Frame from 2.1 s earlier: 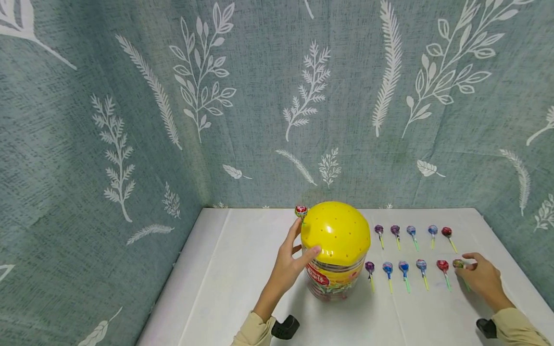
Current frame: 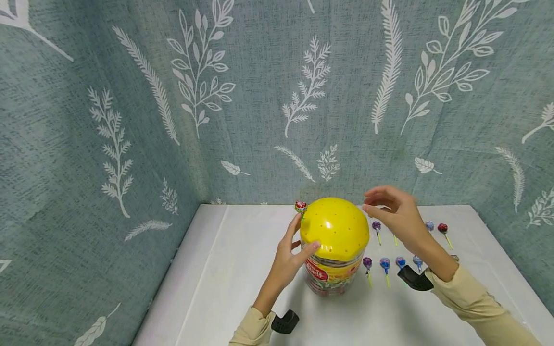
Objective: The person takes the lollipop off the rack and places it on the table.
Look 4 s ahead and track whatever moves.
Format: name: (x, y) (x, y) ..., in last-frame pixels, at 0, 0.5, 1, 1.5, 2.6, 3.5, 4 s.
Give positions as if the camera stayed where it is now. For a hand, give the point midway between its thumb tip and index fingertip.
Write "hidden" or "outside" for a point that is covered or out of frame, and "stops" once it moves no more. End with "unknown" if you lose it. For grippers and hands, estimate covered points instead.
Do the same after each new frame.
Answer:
red and green lollipop: (300, 207) (300, 207) (300, 207) (301, 207) (334, 192) (374, 201) (404, 209)
right hand: (357, 201) (328, 200) (301, 204) (292, 207) (325, 192) (363, 200) (393, 207)

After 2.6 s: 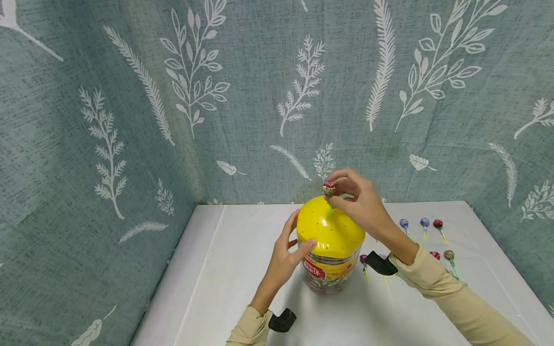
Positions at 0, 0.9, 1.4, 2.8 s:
red and green lollipop: (329, 190) (369, 199) (399, 206) (459, 231)
right hand: (320, 190) (358, 198) (388, 204) (447, 230)

